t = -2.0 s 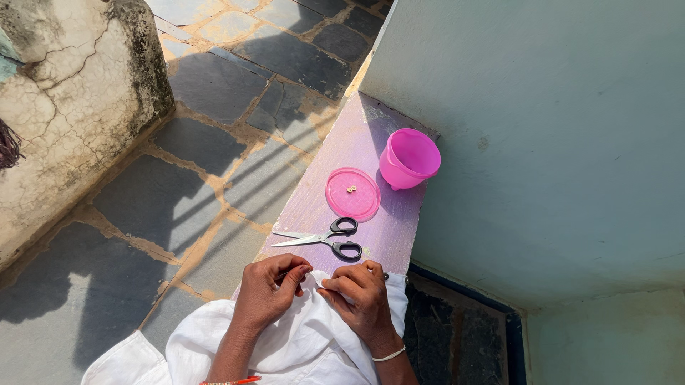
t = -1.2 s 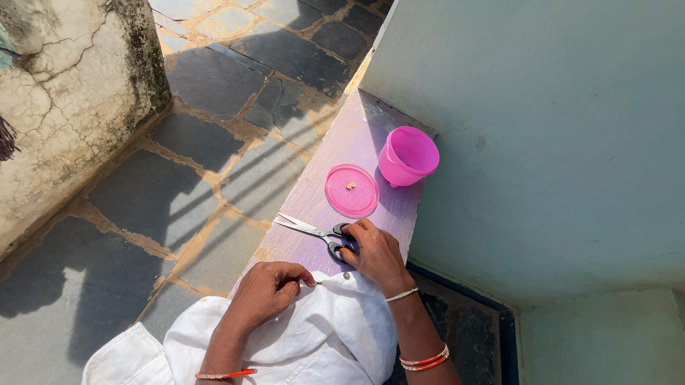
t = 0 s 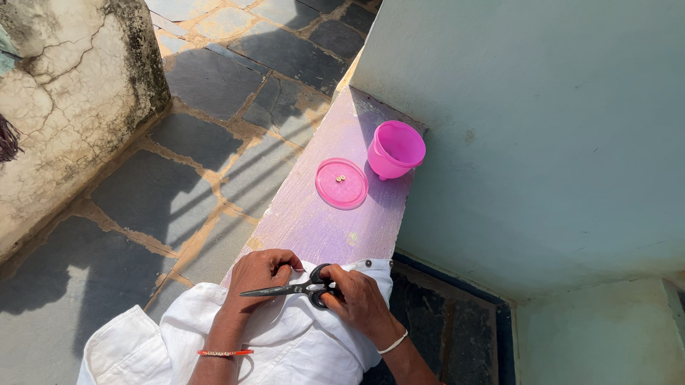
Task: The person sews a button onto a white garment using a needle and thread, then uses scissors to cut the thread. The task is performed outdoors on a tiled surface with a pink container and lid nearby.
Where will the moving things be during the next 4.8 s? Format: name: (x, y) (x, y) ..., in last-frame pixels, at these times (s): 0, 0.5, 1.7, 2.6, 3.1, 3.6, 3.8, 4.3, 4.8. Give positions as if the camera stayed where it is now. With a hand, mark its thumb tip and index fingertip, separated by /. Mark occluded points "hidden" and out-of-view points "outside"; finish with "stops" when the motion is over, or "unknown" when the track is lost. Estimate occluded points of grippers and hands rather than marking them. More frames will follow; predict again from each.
black-handled scissors: (300, 289) (308, 280) (318, 260) (319, 259) (342, 260) (315, 283) (310, 299) (315, 317) (310, 314)
white garment: (273, 332) (272, 336) (266, 343) (266, 340) (266, 340) (261, 344) (260, 346) (257, 347) (256, 350)
left hand: (286, 269)/(298, 269) (279, 279)/(298, 272) (278, 284)/(304, 265) (298, 243)/(299, 245) (290, 251)/(292, 251) (286, 295)/(285, 294) (290, 300)/(287, 302) (313, 293)/(307, 291) (311, 295)/(309, 293)
right hand: (319, 298)/(322, 277) (322, 297)/(325, 277) (321, 279)/(324, 268) (328, 283)/(335, 270) (350, 284)/(357, 270) (329, 288)/(333, 276) (324, 288)/(326, 281) (322, 297)/(327, 295) (318, 304)/(320, 304)

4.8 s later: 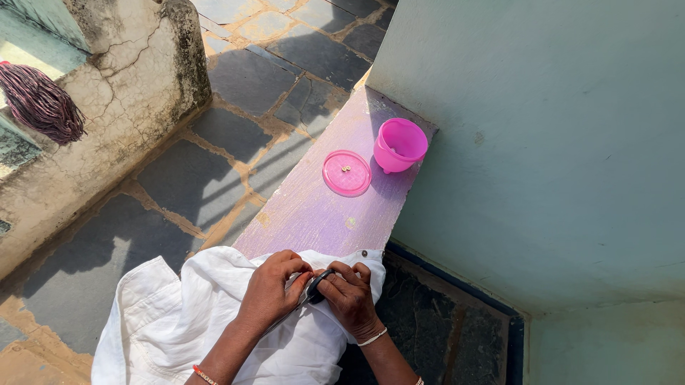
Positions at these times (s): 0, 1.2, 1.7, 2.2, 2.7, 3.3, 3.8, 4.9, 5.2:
black-handled scissors: (307, 294) (339, 279) (350, 283) (342, 278) (338, 277) (331, 271) (331, 272) (336, 265) (350, 246)
left hand: (309, 276)/(307, 275) (303, 271)/(302, 271) (300, 267)/(301, 268) (304, 269)/(302, 270) (304, 269)/(301, 269) (302, 273)/(301, 271) (302, 275)/(302, 274) (301, 274)/(302, 275) (300, 269)/(301, 263)
right hand: (316, 286)/(317, 285) (351, 306)/(356, 294) (371, 306)/(374, 282) (360, 298)/(364, 282) (353, 295)/(358, 278) (351, 294)/(353, 275) (349, 294)/(354, 277) (355, 286)/(360, 266) (364, 274)/(370, 255)

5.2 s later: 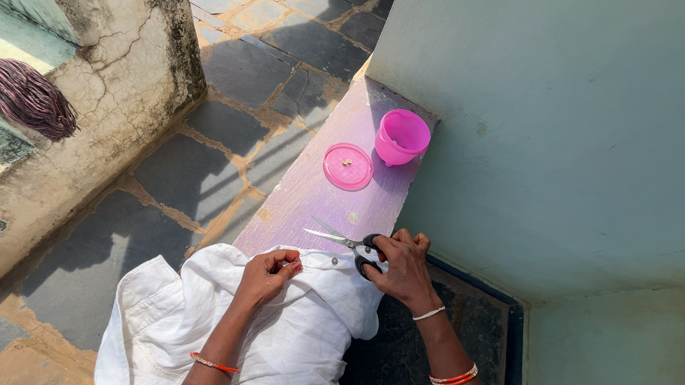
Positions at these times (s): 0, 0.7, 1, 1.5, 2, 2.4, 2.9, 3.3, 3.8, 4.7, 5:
black-handled scissors: (350, 243) (339, 214) (336, 210) (336, 213) (335, 215) stops
left hand: (300, 266)/(300, 260) (298, 257)/(298, 261) (297, 258)/(299, 260) (299, 258)/(299, 262) (299, 258)/(299, 262) (298, 258)/(298, 260) (298, 259)/(299, 262) (297, 257)/(299, 259) (299, 256)/(299, 260) (302, 267)/(299, 245) (301, 268)/(300, 250)
right hand: (365, 271)/(371, 251) (352, 234)/(362, 215) (350, 227)/(358, 209) (350, 229)/(357, 210) (357, 228)/(357, 210) (315, 250)/(316, 247) (307, 258)/(310, 255) (318, 246)/(321, 248) (305, 262)/(299, 247) (342, 204)/(343, 204) (341, 199)/(343, 197)

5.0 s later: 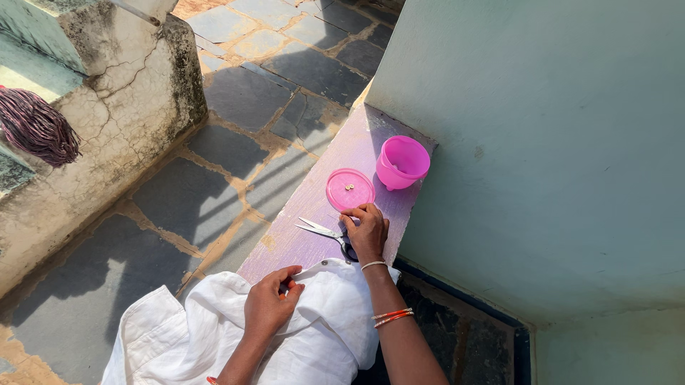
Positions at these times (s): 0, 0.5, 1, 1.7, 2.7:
white garment: (265, 337) (266, 336) (263, 339) (255, 345) (247, 334)
left hand: (302, 288)/(300, 271) (302, 287)/(300, 271) (296, 278)/(296, 276) (276, 267)/(278, 261) (152, 298)/(143, 299)
right hand: (341, 218)/(343, 216) (352, 210)/(355, 209) (351, 216)/(348, 210) (279, 296)/(286, 267) (294, 265)/(292, 257)

